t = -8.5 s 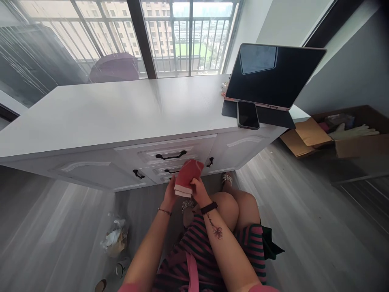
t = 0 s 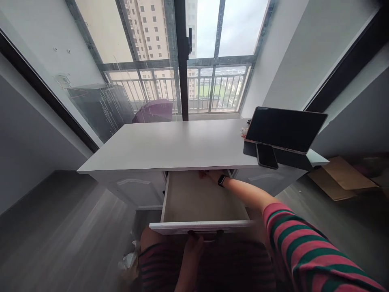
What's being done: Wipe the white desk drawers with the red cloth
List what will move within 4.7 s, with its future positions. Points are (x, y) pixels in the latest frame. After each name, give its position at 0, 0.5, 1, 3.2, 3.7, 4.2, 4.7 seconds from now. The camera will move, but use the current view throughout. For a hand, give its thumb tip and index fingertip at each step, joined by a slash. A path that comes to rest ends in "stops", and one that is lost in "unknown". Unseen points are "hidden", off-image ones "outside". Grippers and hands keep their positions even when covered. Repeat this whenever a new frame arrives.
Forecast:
red cloth with white edging: hidden (207, 184) (212, 211) (205, 202) (231, 210) (179, 213) (190, 203)
white drawer with black handle: (204, 228) (204, 227) (204, 228) (203, 201) (202, 201) (204, 202) hidden
left hand: (203, 235)/(202, 230) (201, 236)/(202, 231) (203, 235)/(202, 231) (204, 214)/(201, 211) (202, 211)/(198, 215) (171, 242)/(168, 241) unknown

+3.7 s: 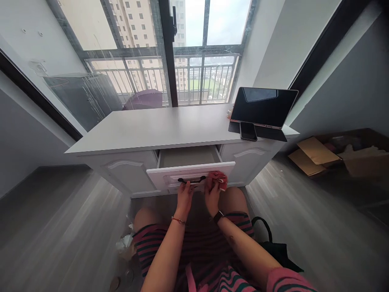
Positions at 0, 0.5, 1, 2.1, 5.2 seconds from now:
red cloth with white edging: (217, 180) (170, 186) (179, 173) (239, 189) hidden
white drawer with black handle: (191, 175) (193, 176) hidden (189, 166) (189, 158)
left hand: (190, 181)/(188, 185) (163, 207)/(160, 207) unknown
right hand: (208, 185)/(212, 179) (172, 186)/(175, 184) (182, 173)/(178, 168) (238, 185)/(238, 184) unknown

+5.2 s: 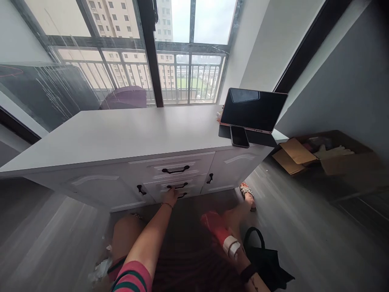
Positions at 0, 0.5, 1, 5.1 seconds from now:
white drawer with black handle: hidden (178, 198) (180, 213) (180, 216)

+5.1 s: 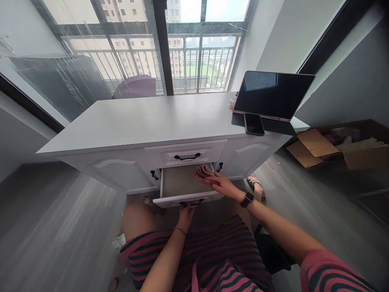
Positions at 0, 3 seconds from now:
red cloth with white edging: (204, 174) (175, 193)
white drawer with black handle: (190, 199) (191, 188)
left hand: (190, 203)/(187, 201) (181, 210)/(179, 205)
right hand: (213, 184)/(204, 180) (177, 190)/(173, 191)

